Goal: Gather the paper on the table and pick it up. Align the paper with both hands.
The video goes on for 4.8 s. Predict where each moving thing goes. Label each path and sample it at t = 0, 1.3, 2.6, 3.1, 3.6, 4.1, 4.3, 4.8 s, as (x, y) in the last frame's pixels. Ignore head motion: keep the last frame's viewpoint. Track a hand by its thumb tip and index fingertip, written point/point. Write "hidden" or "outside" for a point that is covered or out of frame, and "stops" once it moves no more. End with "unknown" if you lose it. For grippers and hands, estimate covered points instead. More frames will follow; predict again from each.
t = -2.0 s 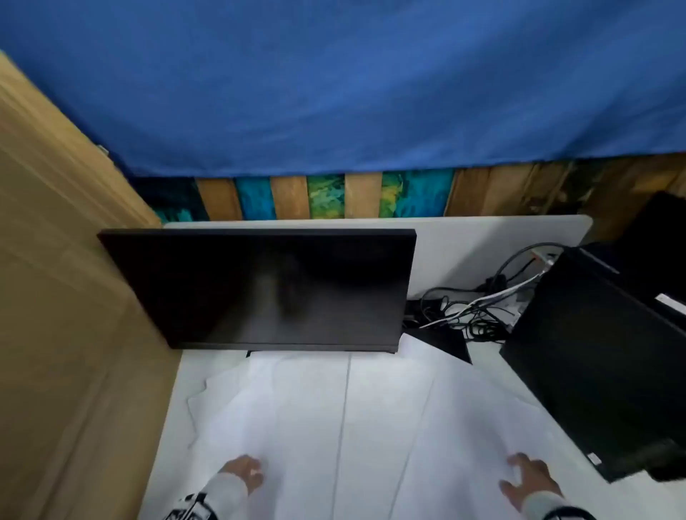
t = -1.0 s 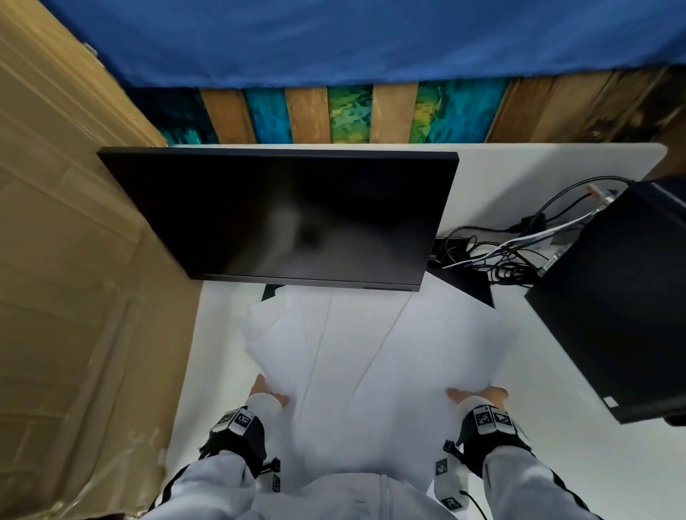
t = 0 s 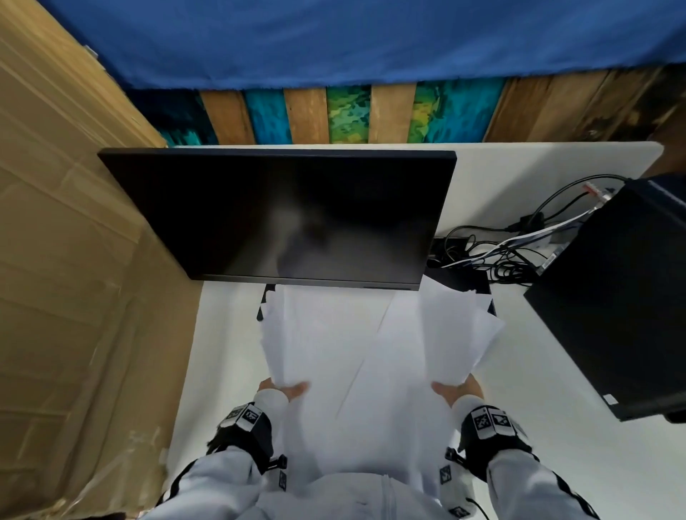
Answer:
stack of white paper sheets: (367, 377) (378, 374) (395, 386) (383, 335) (399, 299) (401, 318) (404, 269) (406, 285)
left hand: (305, 389)/(287, 391) (280, 388)/(283, 390) (348, 384)/(324, 364) (321, 355)/(295, 332) (344, 326)/(327, 301) (350, 327)/(340, 305) (358, 314)/(335, 290) (356, 297)/(336, 262)
right hand: (430, 387)/(450, 377) (496, 366)/(503, 374) (430, 424)/(451, 409) (433, 380)/(444, 370) (425, 319)/(445, 297) (430, 319)/(451, 314) (450, 293)/(461, 280) (455, 296)/(466, 285)

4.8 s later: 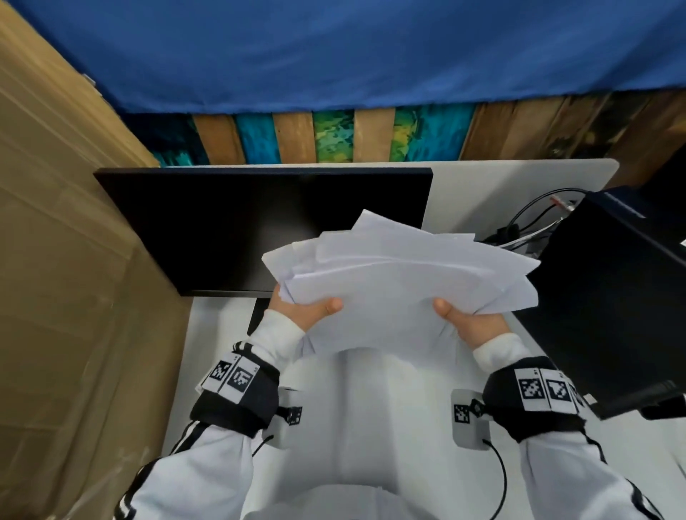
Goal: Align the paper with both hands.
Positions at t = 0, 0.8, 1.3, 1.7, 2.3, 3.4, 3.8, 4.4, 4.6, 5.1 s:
stack of white paper sheets: (391, 292) (384, 326) (384, 327) (391, 291) (377, 320) (355, 300) (372, 280) (370, 334) stops
left hand: (345, 303)/(325, 272) (310, 259)/(320, 256) (343, 256)/(336, 260) (344, 248)/(315, 233) (306, 262)/(311, 255) (270, 254)/(272, 247) (286, 299)/(271, 278) (301, 341)/(295, 324) (304, 339)/(294, 319) (302, 338)/(291, 326)
right hand: (437, 302)/(448, 291) (423, 326)/(432, 308) (419, 331)/(425, 303) (436, 281)/(445, 269) (409, 317)/(416, 298) (444, 313)/(455, 311) (445, 305)/(452, 296) (453, 355)/(441, 322) (461, 348)/(451, 317) (455, 355)/(445, 319)

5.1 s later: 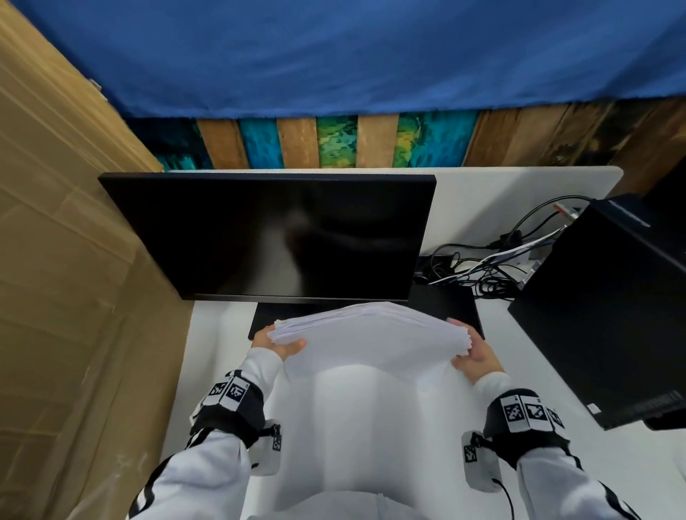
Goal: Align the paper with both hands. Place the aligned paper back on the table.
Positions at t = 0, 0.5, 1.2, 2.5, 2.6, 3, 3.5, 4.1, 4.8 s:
stack of white paper sheets: (372, 340) (375, 325) (374, 337) (376, 337) (374, 337) (377, 332) (374, 349) (375, 387) (375, 409)
left hand: (303, 344)/(292, 331) (291, 341)/(289, 330) (294, 337)/(300, 317) (294, 300)/(295, 306) (303, 307)/(297, 306) (299, 315)/(292, 321) (299, 334)/(305, 321) (291, 339)/(294, 330) (310, 358)/(289, 335)
right hand: (457, 363)/(447, 326) (451, 353)/(455, 334) (450, 312)/(453, 310) (441, 333)/(449, 335) (441, 331)/(450, 332) (451, 320)/(452, 307) (459, 340)/(448, 304) (446, 333)/(447, 331) (434, 354)/(429, 352)

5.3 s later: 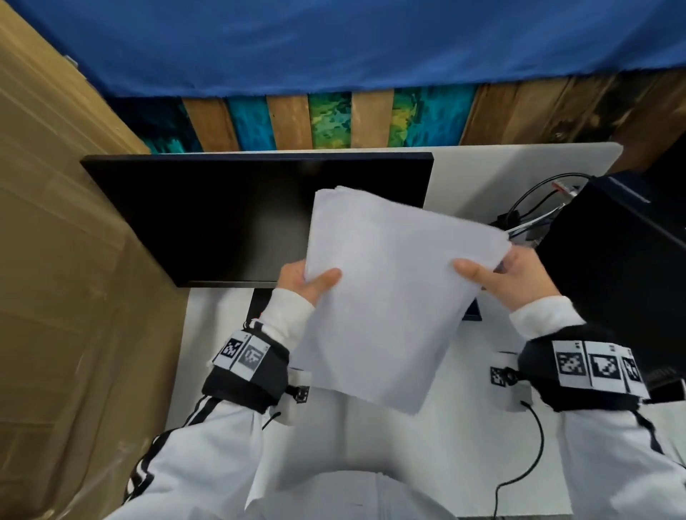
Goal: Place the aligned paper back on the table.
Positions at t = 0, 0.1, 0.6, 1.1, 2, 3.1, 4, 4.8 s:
stack of white paper sheets: (386, 295) (392, 278) (390, 323) (395, 310) (382, 312) (380, 312) (371, 318) (377, 347)
left hand: (340, 271)/(340, 270) (339, 263)/(343, 257) (344, 316)/(360, 288) (338, 288)/(357, 269) (322, 268)/(336, 260) (282, 308)/(273, 298) (335, 293)/(333, 289) (328, 315)/(337, 306)
right hand: (451, 260)/(455, 244) (451, 259)/(451, 241) (428, 321)/(429, 297) (428, 294)/(434, 275) (420, 280)/(413, 272) (458, 282)/(456, 271) (414, 301)/(411, 296) (409, 319)/(419, 312)

